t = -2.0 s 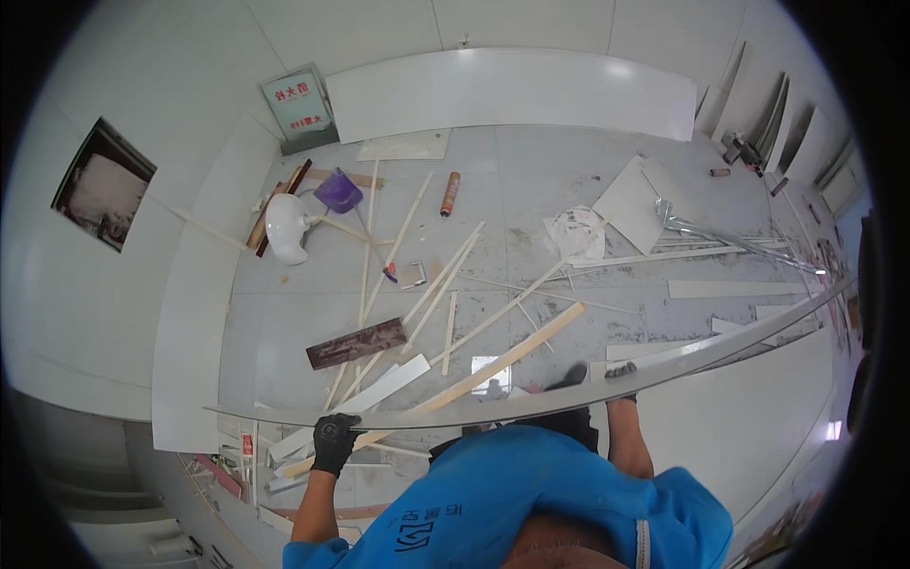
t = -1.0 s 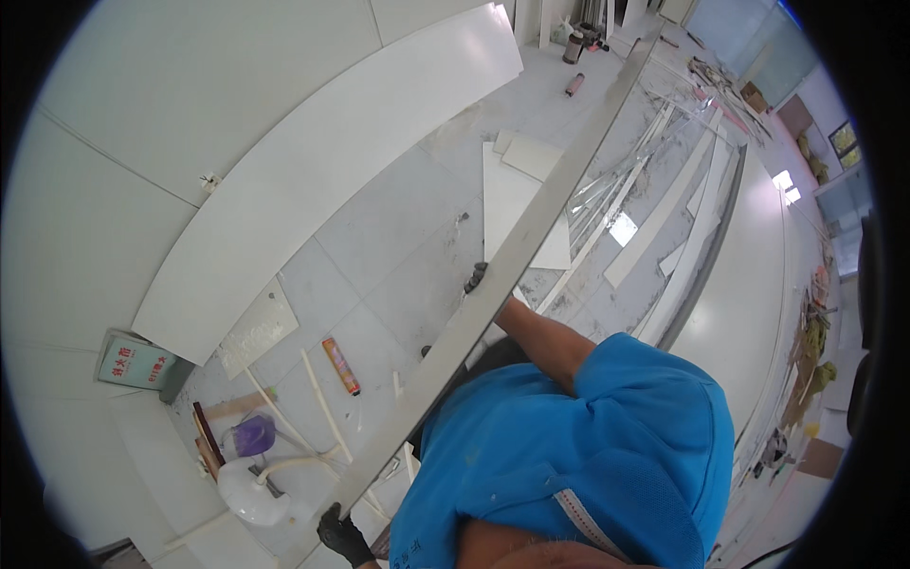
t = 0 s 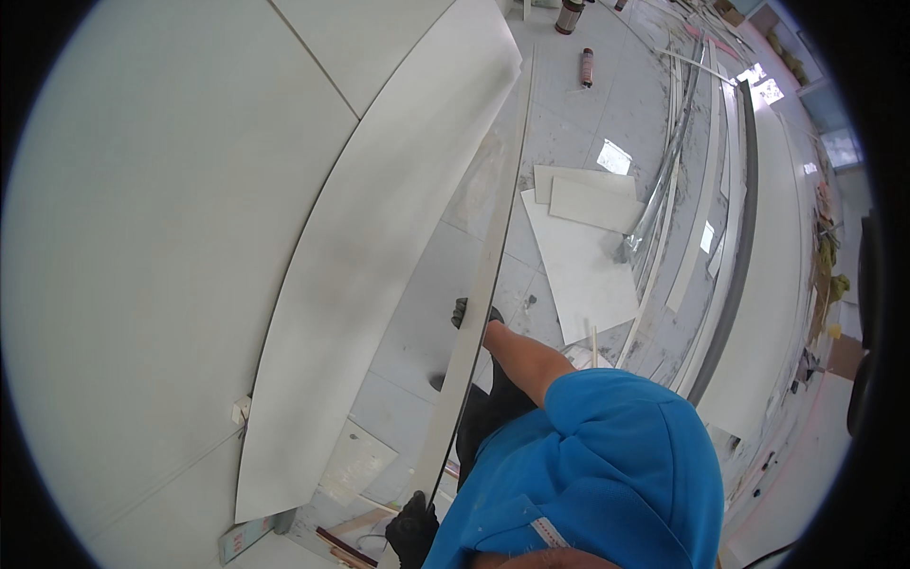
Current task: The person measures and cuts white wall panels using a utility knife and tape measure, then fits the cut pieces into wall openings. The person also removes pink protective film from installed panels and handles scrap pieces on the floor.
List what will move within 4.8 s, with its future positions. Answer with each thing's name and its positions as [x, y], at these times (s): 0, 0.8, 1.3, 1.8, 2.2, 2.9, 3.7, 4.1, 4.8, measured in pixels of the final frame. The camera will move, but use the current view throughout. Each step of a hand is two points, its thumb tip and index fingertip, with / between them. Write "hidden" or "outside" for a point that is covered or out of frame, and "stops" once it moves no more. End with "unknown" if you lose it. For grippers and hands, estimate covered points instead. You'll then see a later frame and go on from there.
long narrow white panel strip: [476, 313] [389, 348] [408, 290] [722, 391] stops
left hand: [414, 511]/[405, 503] [363, 403]/[362, 396] [359, 375]/[362, 375] [407, 418]/[409, 414] [351, 360]/[351, 359] [606, 349]/[601, 346] [682, 342]/[681, 340] [719, 363]/[716, 362] [732, 421]/[729, 420]
right hand: [468, 296]/[462, 304] [573, 344]/[572, 351] [608, 378]/[609, 384] [571, 349]/[567, 351] [552, 443]/[544, 446] [534, 500]/[530, 493] [666, 474]/[665, 470] [609, 482]/[605, 478] [692, 516]/[690, 511]

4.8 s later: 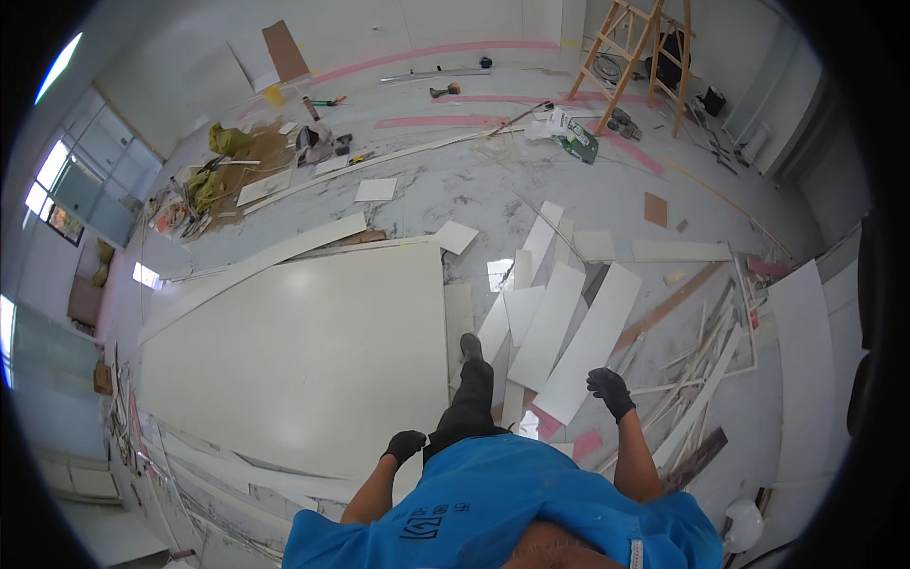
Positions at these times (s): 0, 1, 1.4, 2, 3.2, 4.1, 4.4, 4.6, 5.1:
yellow tape measure: hidden hidden hidden [469, 257] [475, 193] [410, 460] [459, 544] outside outside
left hand: [420, 440]/[423, 442] [419, 332]/[419, 335] [483, 317]/[473, 316] [470, 297]/[463, 297] [465, 309]/[466, 320] [478, 490]/[468, 496] [478, 539]/[474, 549] outside outside
right hand: [599, 371]/[592, 374] [541, 222]/[541, 230] [497, 249]/[501, 255] [468, 240]/[470, 240] [471, 192]/[477, 196] [409, 453]/[411, 459] [460, 531]/[459, 547] outside outside

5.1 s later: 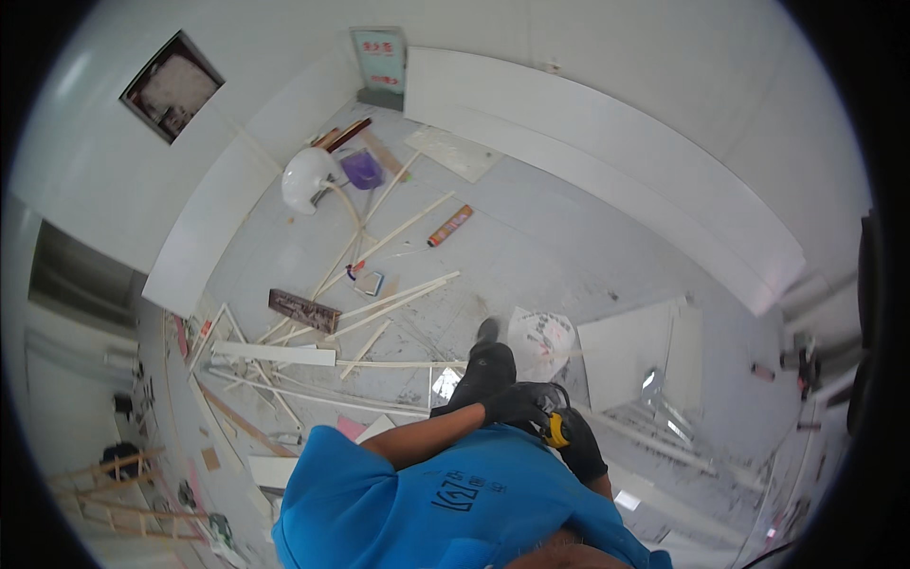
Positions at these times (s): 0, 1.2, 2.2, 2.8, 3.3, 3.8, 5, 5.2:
yellow tape measure: [557, 428] [599, 174] [352, 166] [319, 177] [250, 225] [218, 233] [186, 222] [185, 205]
left hand: [546, 424]/[556, 403] [482, 140]/[485, 145] [337, 183]/[346, 173] [308, 188]/[317, 186] [249, 227]/[257, 225] [221, 233]/[225, 234] [194, 224]/[196, 229] [193, 208]/[195, 214]
right hand: [551, 432]/[553, 417] [582, 174]/[584, 180] [407, 133]/[409, 141] [334, 131]/[337, 137] [284, 158]/[288, 162] [261, 184]/[264, 187] [246, 134]/[247, 128] [244, 135]/[243, 129]

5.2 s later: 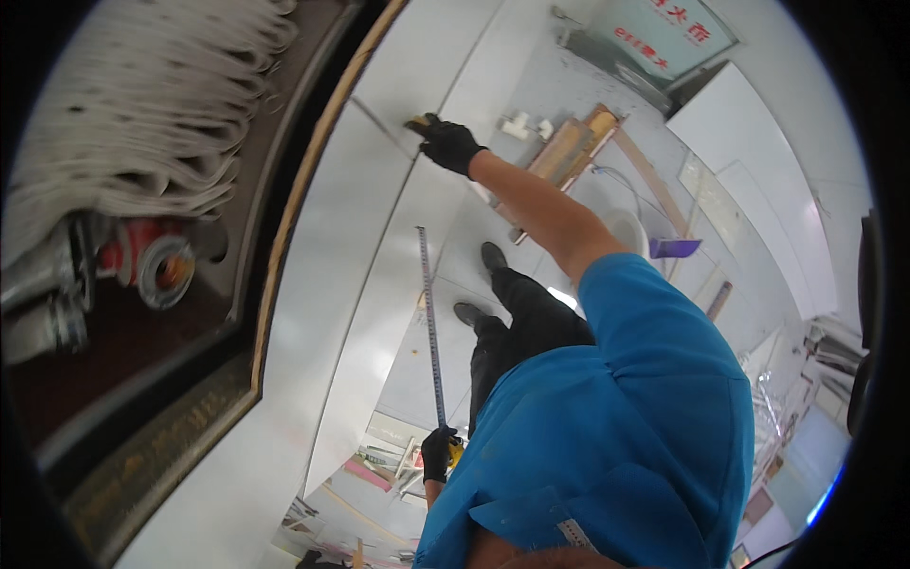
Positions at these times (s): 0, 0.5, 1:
yellow tape measure: [455, 454] [439, 415] [435, 377]
cream plastic trim stick: [466, 176] [543, 170] [626, 162]
left hand: [445, 428]/[455, 432] [432, 387]/[442, 396] [435, 348]/[442, 357]
right hand: [424, 145]/[411, 123] [587, 140]/[592, 133] [649, 231]/[647, 234]

